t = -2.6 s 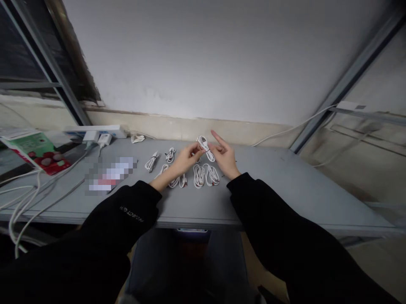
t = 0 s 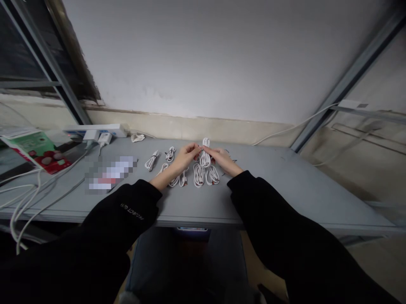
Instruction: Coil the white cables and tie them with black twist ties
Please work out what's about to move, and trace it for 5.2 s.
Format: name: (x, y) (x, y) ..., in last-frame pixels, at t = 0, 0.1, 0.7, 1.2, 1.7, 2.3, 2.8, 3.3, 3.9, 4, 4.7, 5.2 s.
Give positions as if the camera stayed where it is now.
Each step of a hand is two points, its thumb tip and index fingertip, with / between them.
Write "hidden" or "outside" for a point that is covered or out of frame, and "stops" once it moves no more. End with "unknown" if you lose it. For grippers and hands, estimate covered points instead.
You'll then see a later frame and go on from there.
small coiled white cable: (205, 152) (205, 153) (206, 153) (215, 151) (210, 157) stops
large coiled white cable: (164, 171) (164, 171) (164, 171) (164, 171) (164, 171) (164, 171) (164, 171) (162, 174) (166, 160) (173, 150) (206, 163) (203, 154)
left hand: (204, 145)/(197, 153) (204, 146)/(197, 154) (200, 141)/(200, 153) (197, 147)/(197, 150) (195, 156)/(197, 156) (192, 154)/(194, 152) (180, 154)/(175, 158) (171, 175)/(158, 173) (173, 161)/(166, 162) (181, 146)/(179, 151) (210, 146)/(221, 151) (215, 162)/(212, 161)
right hand: (202, 145)/(207, 159) (201, 145)/(207, 159) (202, 146)/(208, 158) (213, 146)/(216, 156) (211, 151)/(211, 148) (212, 149)/(210, 149) (216, 152)/(215, 149) (215, 155)/(213, 151) (216, 151)/(213, 146) (215, 153)/(213, 139) (199, 176)/(196, 151) (200, 173)/(198, 150)

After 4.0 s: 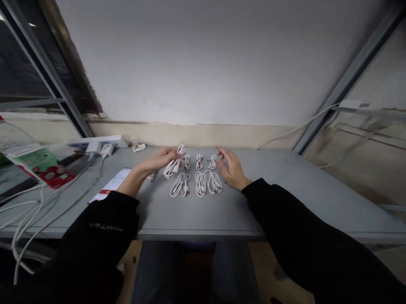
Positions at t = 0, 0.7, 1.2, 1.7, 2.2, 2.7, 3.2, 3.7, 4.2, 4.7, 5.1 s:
large coiled white cable: (174, 163) (207, 173) (204, 164) (191, 162) (190, 162) (193, 162) (199, 160) (208, 167) (212, 177) (215, 173) (211, 167)
black twist tie: hidden hidden hidden (226, 173) (225, 172) (226, 170) (234, 147) (217, 163) (213, 167) (210, 162) (211, 163)
left hand: (182, 155)/(180, 160) (211, 154)/(223, 158) (217, 170)/(214, 169) (205, 157)/(195, 165) (203, 159)/(195, 164) (204, 162)/(199, 164) (206, 160)/(205, 167) (213, 170)/(211, 173) (221, 180)/(216, 180) (217, 169)/(211, 181) (217, 161)/(207, 174)
right hand: (217, 160)/(214, 146) (201, 185)/(197, 159) (202, 181)/(199, 158) (220, 159)/(223, 161) (231, 184)/(227, 181) (226, 174)/(225, 171) (221, 156)/(220, 157) (217, 164)/(215, 165) (215, 163)/(215, 166) (212, 169)/(210, 162) (207, 172)/(211, 166)

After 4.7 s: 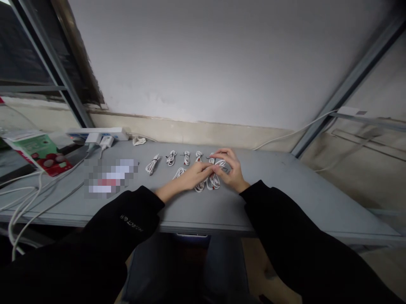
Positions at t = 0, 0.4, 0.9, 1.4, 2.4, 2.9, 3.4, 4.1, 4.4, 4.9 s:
large coiled white cable: (215, 167) (211, 161) (213, 167) (214, 169) (212, 163) (211, 161) (211, 159) (209, 159) stops
left hand: (216, 166)/(210, 178) (217, 158)/(207, 170) (216, 158)/(209, 174) (220, 159)/(210, 179) (217, 155)/(208, 171) (216, 159)/(207, 170) (208, 165)/(211, 156) (204, 162)/(211, 154) (205, 161)/(211, 154) (212, 158)/(213, 156)
right hand: (212, 165)/(210, 158) (207, 168)/(211, 162) (207, 172)/(204, 157) (213, 169)/(207, 156) (209, 167)/(209, 165) (208, 164)/(208, 163) (209, 160)/(212, 166) (208, 160)/(210, 164) (208, 160)/(209, 163) (212, 157)/(211, 162)

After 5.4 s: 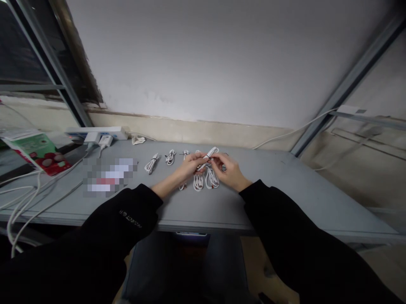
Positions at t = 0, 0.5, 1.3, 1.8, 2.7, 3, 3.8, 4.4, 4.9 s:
large coiled white cable: (208, 157) (209, 159) (207, 163) (211, 159) (208, 158) (201, 156) (160, 176) stops
left hand: (210, 159)/(210, 159) (211, 160)/(211, 159) (210, 161)/(211, 159) (213, 157)/(211, 156) (209, 156)/(208, 155) (206, 152)/(202, 153) (167, 173)/(168, 166) (168, 174)/(164, 169) (185, 164)/(175, 164)
right hand: (212, 162)/(208, 158) (213, 159)/(211, 163) (211, 162)/(209, 166) (214, 153)/(219, 165) (211, 155)/(215, 164) (217, 150)/(219, 161) (215, 154)/(217, 164) stops

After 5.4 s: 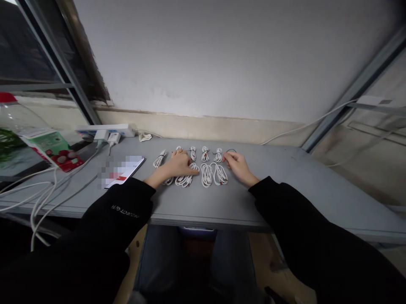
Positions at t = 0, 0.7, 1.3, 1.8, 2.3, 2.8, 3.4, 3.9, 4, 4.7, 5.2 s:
large coiled white cable: (186, 176) (188, 153) (218, 165) (216, 168) (220, 169) (221, 166) (216, 151) (209, 147) (208, 147) (203, 148) (199, 147)
black twist tie: hidden hidden hidden hidden hidden hidden (232, 165) (231, 164) (230, 164) (212, 156) (211, 154)
left hand: (198, 172)/(188, 170) (193, 139)/(196, 150) (217, 170)/(221, 172) (217, 173)/(216, 174) (220, 179)/(212, 180) (219, 170)/(219, 173) (216, 154)/(211, 163) (211, 146)/(208, 157) (210, 147)/(207, 157) (214, 153)/(209, 156) (208, 148)/(200, 153)
right hand: (222, 151)/(224, 162) (220, 154)/(222, 163) (212, 168)/(209, 158) (214, 169)/(208, 167) (213, 169)/(214, 171) (217, 159)/(217, 168) (236, 138)/(234, 147) (225, 166)/(231, 168) (225, 164)/(230, 166) (213, 160)/(212, 161) (214, 159)/(212, 159)

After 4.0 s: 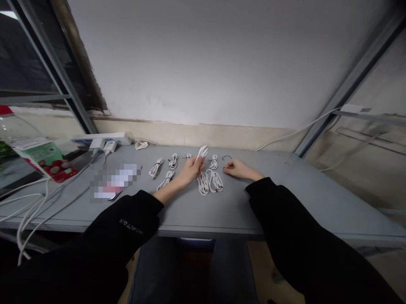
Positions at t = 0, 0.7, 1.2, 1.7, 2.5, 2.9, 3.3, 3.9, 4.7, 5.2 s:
large coiled white cable: (200, 157) (196, 157) (191, 155) (188, 151) (201, 158) (208, 162) (203, 159) (207, 161) (211, 172) (211, 175)
black twist tie: (225, 171) (207, 164) (205, 161) (205, 161) (208, 158) (198, 158) (200, 159) (201, 159) hidden hidden
left hand: (205, 154)/(203, 164) (209, 160)/(205, 164) (203, 155)/(195, 160) (199, 152)/(196, 155) unknown
right hand: (221, 170)/(226, 172) (209, 167)/(208, 168) (209, 166)/(208, 166) (209, 166)/(208, 166) (211, 162)/(210, 162) (209, 166)/(207, 166) (207, 168)/(207, 168) (205, 172)/(209, 162) (204, 183)/(202, 167) (208, 184)/(206, 184)

